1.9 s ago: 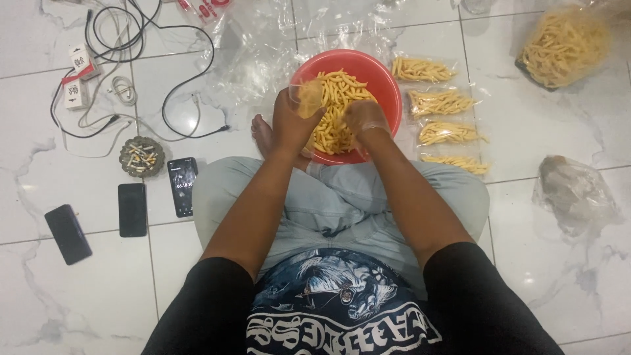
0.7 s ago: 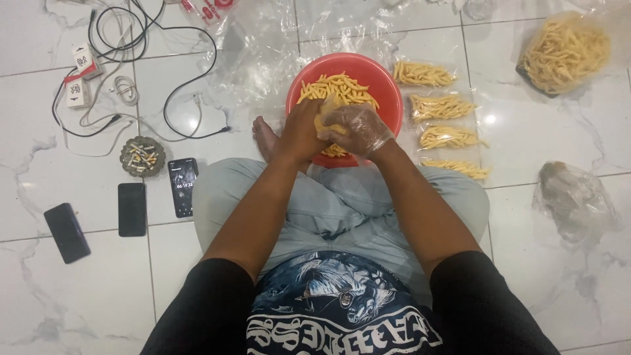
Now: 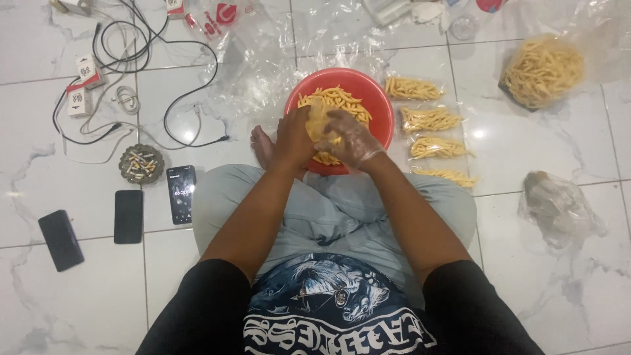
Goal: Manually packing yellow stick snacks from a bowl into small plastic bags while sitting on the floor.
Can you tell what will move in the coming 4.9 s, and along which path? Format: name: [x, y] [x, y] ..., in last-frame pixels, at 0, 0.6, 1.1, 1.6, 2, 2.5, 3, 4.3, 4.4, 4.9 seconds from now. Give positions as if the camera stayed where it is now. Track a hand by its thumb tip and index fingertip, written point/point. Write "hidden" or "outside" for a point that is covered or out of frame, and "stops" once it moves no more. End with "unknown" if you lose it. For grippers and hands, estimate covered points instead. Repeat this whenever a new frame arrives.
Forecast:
small clear plastic bag of yellow stick snacks: [318, 122] [348, 118] [347, 116] [351, 118] [338, 106] [310, 120] [316, 132] [329, 137] [331, 136] [325, 133]
right hand: [325, 142]/[330, 130] [365, 118]/[370, 122] [363, 123]/[364, 122] [374, 114]/[373, 123] [359, 121]/[364, 121] [336, 130]/[342, 113] [334, 165]/[340, 163] [336, 126]/[337, 124] [342, 122]/[341, 119] [325, 147]/[339, 127]

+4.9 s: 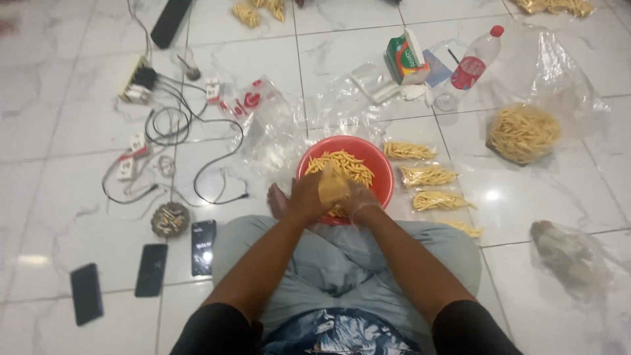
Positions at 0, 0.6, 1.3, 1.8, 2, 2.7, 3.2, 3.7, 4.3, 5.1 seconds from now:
small clear plastic bag of yellow stick snacks: [332, 186] [330, 184] [333, 188] [342, 201] [342, 200] [338, 190] [339, 193] [337, 194] [333, 186] [328, 184]
left hand: [339, 205]/[325, 173] [331, 203]/[320, 175] [324, 204]/[321, 174] [335, 217]/[335, 185] [335, 213]/[335, 183] [333, 206]/[328, 176] [333, 208]/[329, 177] [332, 212]/[327, 182] [330, 206]/[320, 176] [326, 200]/[317, 172]
right hand: [333, 199]/[345, 182] [337, 217]/[342, 215] [363, 188]/[361, 188] [349, 193]/[349, 187] [346, 192]/[346, 185] [337, 216]/[345, 211] [334, 210]/[347, 206] [345, 207]/[353, 201] [348, 184]/[354, 182] [340, 193]/[344, 190]

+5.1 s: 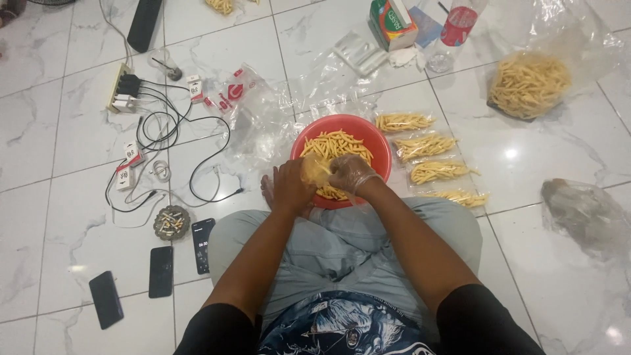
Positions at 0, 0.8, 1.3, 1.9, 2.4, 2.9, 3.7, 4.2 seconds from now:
right hand: [328, 179]/[332, 175] [335, 153]/[336, 147] [338, 203]/[343, 199] [340, 196]/[340, 197] [343, 180]/[343, 177] [341, 186]/[343, 183] [333, 168]/[332, 161] [338, 155]/[344, 159]

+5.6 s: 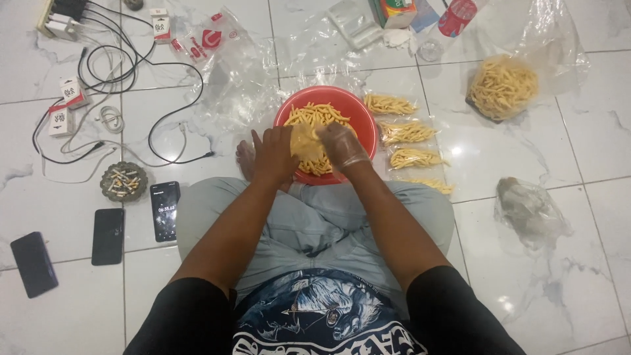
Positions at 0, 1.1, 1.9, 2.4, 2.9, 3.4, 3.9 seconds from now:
left hand: [296, 161]/[291, 130] [305, 164]/[301, 130] [306, 159]/[296, 124] [307, 158]/[296, 124] [303, 156]/[291, 123] [309, 162]/[301, 128] [306, 165]/[290, 132]
right hand: [322, 138]/[323, 139] [315, 148]/[312, 142] [329, 122]/[331, 124] [316, 173]/[323, 173] [327, 140]/[327, 138] [328, 160]/[316, 140] [357, 141]/[391, 126]

